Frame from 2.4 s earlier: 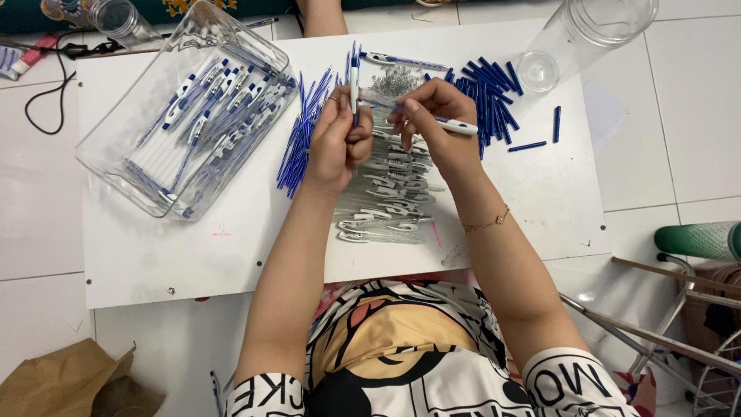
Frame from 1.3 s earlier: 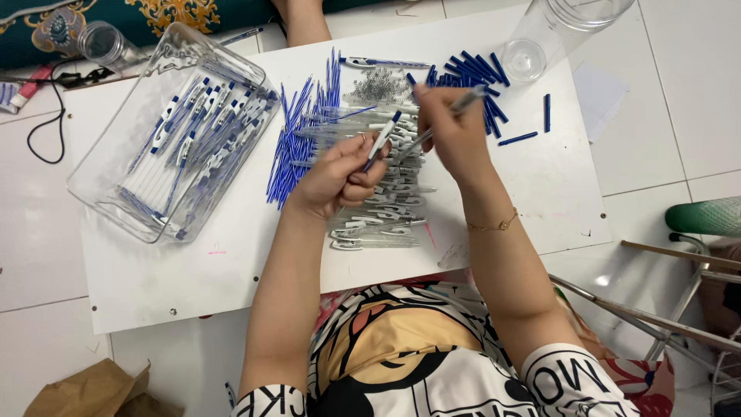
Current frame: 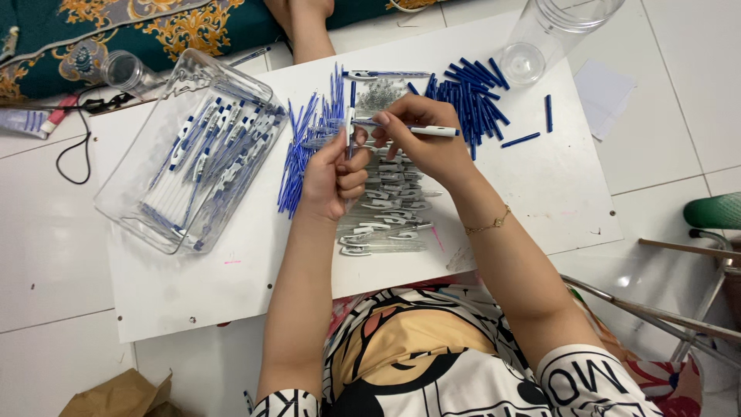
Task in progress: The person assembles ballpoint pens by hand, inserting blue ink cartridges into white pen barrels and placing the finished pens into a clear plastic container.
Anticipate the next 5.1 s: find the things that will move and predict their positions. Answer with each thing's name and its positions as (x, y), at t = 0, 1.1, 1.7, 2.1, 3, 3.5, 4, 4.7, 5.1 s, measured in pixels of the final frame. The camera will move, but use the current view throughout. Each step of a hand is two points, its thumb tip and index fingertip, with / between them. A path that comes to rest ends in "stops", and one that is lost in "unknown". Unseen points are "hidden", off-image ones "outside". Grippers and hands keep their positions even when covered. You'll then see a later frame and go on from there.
white and blue ballpoint pen: (408, 127) (505, 75) (433, 107) (404, 115) (442, 102) (460, 91) (447, 108) (304, 169) (367, 134)
clear pen with white clip: (351, 134) (369, 152) (348, 133) (323, 99) (355, 83) (358, 88) (325, 83) (240, 230) (271, 211)
left hand: (343, 127)/(358, 140) (368, 149)/(377, 163) (354, 138)/(361, 132) (338, 112)/(351, 119) (378, 96)/(382, 69) (368, 96)/(371, 90) (327, 86)/(332, 78) (245, 228)/(249, 220) (286, 214)/(289, 196)
right hand: (380, 117)/(376, 125) (464, 55)/(453, 74) (405, 102)/(410, 112) (381, 120)/(374, 115) (424, 97)/(429, 110) (448, 89)/(456, 104) (425, 108)/(435, 119) (314, 165)/(299, 158) (330, 147)/(335, 98)

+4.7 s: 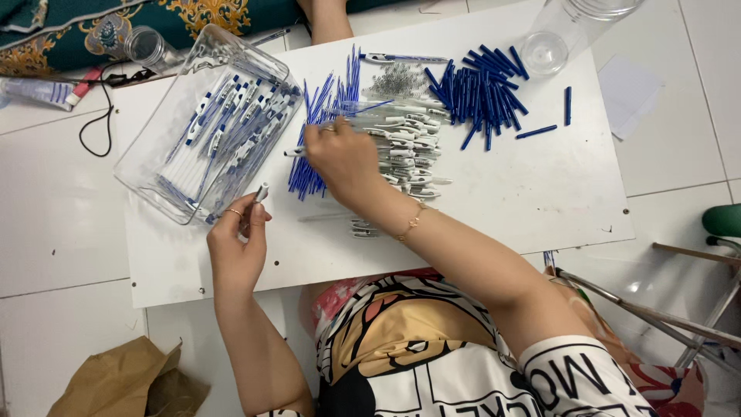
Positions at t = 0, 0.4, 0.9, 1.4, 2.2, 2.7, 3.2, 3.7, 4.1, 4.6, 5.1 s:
white and blue ballpoint pen: (318, 151) (384, 117) (450, 83) (443, 87) (445, 87) (444, 86) (454, 81) (405, 113) (382, 142) (414, 109) (469, 99)
clear pen with white clip: (252, 206) (283, 190) (349, 201) (349, 216) stops
clear pen with white clip: hidden hidden hidden hidden hidden (145, 107) (343, 100) (340, 111) (335, 106) (383, 148) (362, 125)
left hand: (257, 206)/(262, 198) (298, 194)/(302, 177) (368, 205)/(383, 193) (390, 214)/(396, 193) (225, 158)/(208, 139) (156, 127)/(158, 124) (335, 100)/(354, 113) (331, 107)/(350, 120) (328, 107)/(348, 124) (380, 140)/(383, 164) (357, 128)/(362, 146)
right hand: (329, 146)/(314, 139) (345, 128)/(354, 78) (442, 80)/(439, 72) (438, 87)/(436, 77) (441, 87)/(438, 79) (431, 80)/(439, 90) (429, 72)/(426, 87) (385, 105)/(383, 113) (362, 132)/(371, 140) (384, 104)/(424, 126) (451, 49)/(448, 108)

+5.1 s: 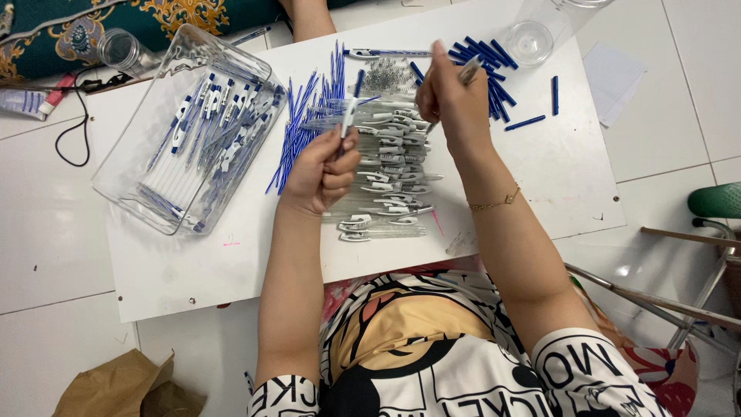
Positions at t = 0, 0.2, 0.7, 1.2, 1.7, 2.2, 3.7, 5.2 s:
white and blue ballpoint pen: (453, 95) (426, 93) (414, 109) (387, 150) (420, 104) (419, 104) (409, 123) (451, 111)
clear pen with white clip: (346, 125) (341, 121) (341, 120) (343, 119) (374, 148) (379, 156) (352, 119) (358, 123)
left hand: (341, 128)/(346, 147) (335, 122)/(340, 138) (334, 122)/(341, 139) (336, 120)/(349, 138) (365, 141)/(374, 162) (376, 149)/(379, 170) (343, 118)/(355, 135) (367, 128)/(371, 132)
right hand: (432, 44)/(432, 105) (463, 48)/(384, 92) (402, 78)/(375, 107) (364, 121)/(375, 140) (386, 86)/(383, 117) (380, 104)/(416, 127) (391, 90)/(370, 105) (413, 79)/(394, 105)

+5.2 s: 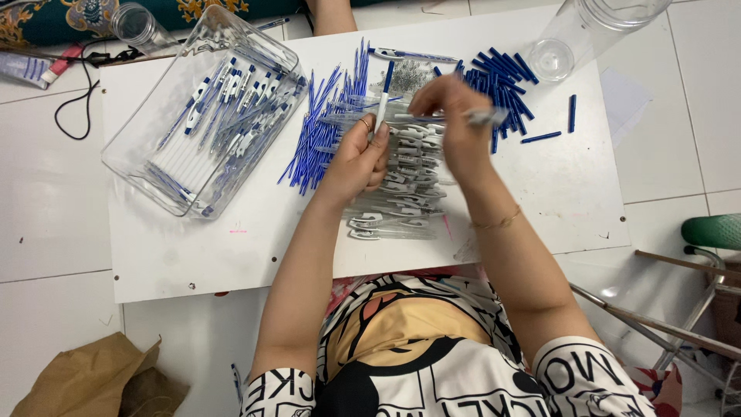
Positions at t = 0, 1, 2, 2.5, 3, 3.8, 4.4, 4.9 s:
white and blue ballpoint pen: (475, 118) (497, 92) (479, 74) (482, 75) (515, 66) (389, 146) (361, 167) (482, 164)
clear pen with white clip: (379, 123) (363, 130) (364, 83) (398, 75) (393, 67) (291, 160) (300, 179) (343, 213)
left hand: (388, 128)/(390, 133) (382, 127)/(386, 129) (366, 85)/(362, 83) (400, 77)/(413, 72) (399, 79)/(404, 73) (285, 172)/(290, 161) (304, 186)/(314, 175) (374, 208)/(386, 199)
right hand: (441, 84)/(418, 108) (480, 86)/(499, 109) (469, 66)/(467, 88) (472, 61)/(471, 85) (508, 53)/(500, 70) (380, 139)/(369, 131) (347, 173)/(337, 143) (465, 144)/(457, 147)

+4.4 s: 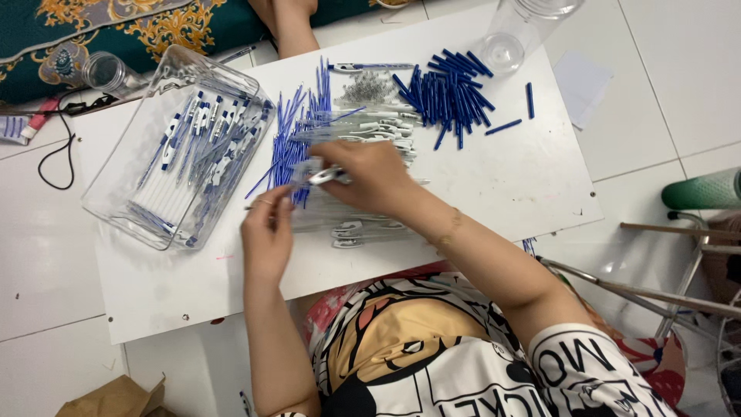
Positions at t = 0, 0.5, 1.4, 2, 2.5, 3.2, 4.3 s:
white and blue ballpoint pen: (333, 174) (451, 154) (442, 161) (427, 156) (412, 120) (402, 87) (370, 125)
clear pen with white clip: (278, 193) (327, 222) stops
clear pen with white clip: hidden hidden hidden hidden (193, 167) (318, 95) (323, 92)
left hand: (283, 200)/(291, 188) (355, 212)/(365, 202) (200, 147)/(200, 137) (217, 163)/(211, 161) (195, 180)/(199, 173) (325, 103)/(329, 91) (329, 105)/(332, 88)
right hand: (322, 181)/(306, 153) (432, 137)/(424, 141) (421, 149)/(418, 151) (410, 147)/(410, 146) (392, 116)/(392, 117) (389, 75)/(377, 79) (355, 116)/(353, 115)

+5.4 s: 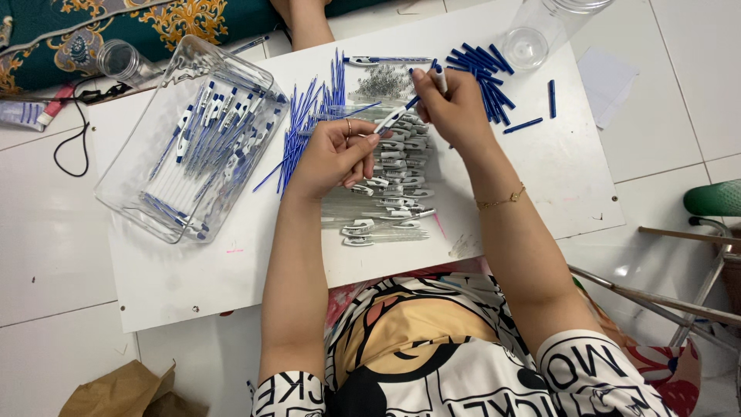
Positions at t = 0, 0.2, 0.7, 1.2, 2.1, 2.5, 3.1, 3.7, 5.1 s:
white and blue ballpoint pen: (442, 86) (463, 94) (413, 100) (408, 107) (446, 79) (485, 72) (426, 98) (444, 75) (339, 142)
clear pen with white clip: (380, 130) (365, 120) (347, 114) (349, 109) (379, 127) (377, 127) (345, 99) (323, 87) (252, 179)
left hand: (379, 140)/(389, 138) (371, 129)/(382, 125) (349, 115)/(357, 117) (353, 115)/(357, 109) (383, 131)/(389, 123) (381, 132)/(385, 125) (355, 90)/(377, 84) (314, 96)/(344, 83) (264, 178)/(263, 169)
right hand: (414, 69)/(435, 105) (472, 40)/(431, 82) (387, 92)/(386, 97) (381, 99)/(380, 96) (407, 75)/(403, 100) (470, 76)/(485, 99) (398, 89)/(411, 113) (433, 74)/(453, 89) (329, 153)/(314, 151)

